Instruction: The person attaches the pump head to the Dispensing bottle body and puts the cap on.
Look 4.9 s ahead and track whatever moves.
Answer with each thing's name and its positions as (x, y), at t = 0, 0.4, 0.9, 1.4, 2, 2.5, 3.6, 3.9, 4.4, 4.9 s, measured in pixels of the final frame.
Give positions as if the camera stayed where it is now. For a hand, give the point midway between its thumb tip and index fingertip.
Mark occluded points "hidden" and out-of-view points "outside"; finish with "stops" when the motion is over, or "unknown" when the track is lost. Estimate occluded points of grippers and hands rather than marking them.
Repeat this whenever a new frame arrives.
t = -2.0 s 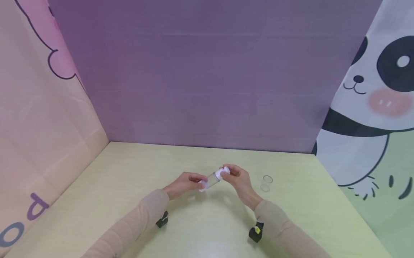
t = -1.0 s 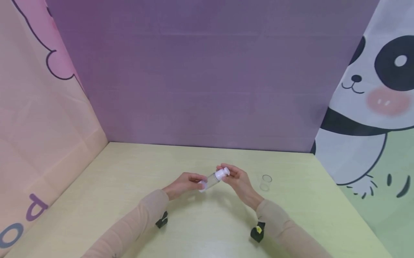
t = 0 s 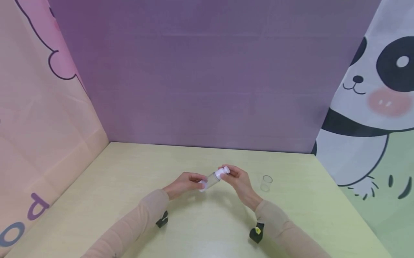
clear dispensing bottle body: (210, 181) (211, 180) (211, 177) (209, 170) (212, 178) stops
white pump head: (223, 172) (223, 172) (223, 168) (221, 163) (224, 170) stops
left hand: (208, 182) (209, 181) (209, 178) (207, 171) (210, 179) stops
right hand: (222, 171) (223, 170) (222, 167) (220, 161) (225, 167) stops

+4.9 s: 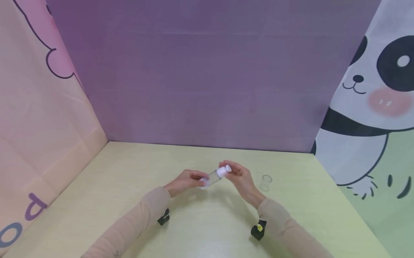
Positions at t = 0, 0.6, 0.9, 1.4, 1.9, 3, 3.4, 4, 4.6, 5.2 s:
white pump head: (224, 171) (222, 170) (223, 170) (223, 169) (223, 169) (220, 167) (220, 166) (219, 164) (217, 164) (215, 162)
right hand: (224, 168) (223, 167) (224, 168) (223, 167) (224, 166) (234, 164) (260, 165) (269, 177) (264, 180) (265, 176)

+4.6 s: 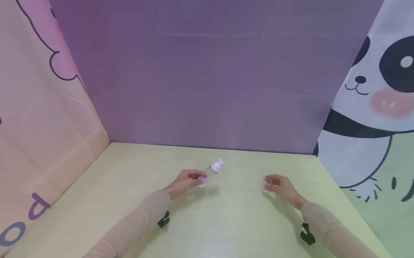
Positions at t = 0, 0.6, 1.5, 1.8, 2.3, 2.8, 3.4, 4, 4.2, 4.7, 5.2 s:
clear dispensing bottle body: (208, 176) (207, 174) (209, 173) (210, 171) (216, 173) (217, 173) (218, 173) (218, 173) (220, 171) (226, 171) (228, 170)
white pump head: (217, 165) (216, 163) (217, 161) (217, 159) (222, 161) (222, 161) (225, 161) (225, 160) (227, 158) stops
clear plastic cap: (267, 184) (267, 181) (259, 165) (254, 157) (240, 154) (231, 153) (225, 158) (225, 159) (227, 159) (230, 156) (230, 157)
left hand: (206, 178) (206, 177) (208, 176) (210, 175) (215, 177) (216, 176) (217, 176) (218, 175) (220, 174) (225, 172) (228, 170)
right hand: (266, 181) (267, 177) (257, 162) (253, 155) (243, 147) (234, 146) (229, 149) (228, 152) (228, 152) stops

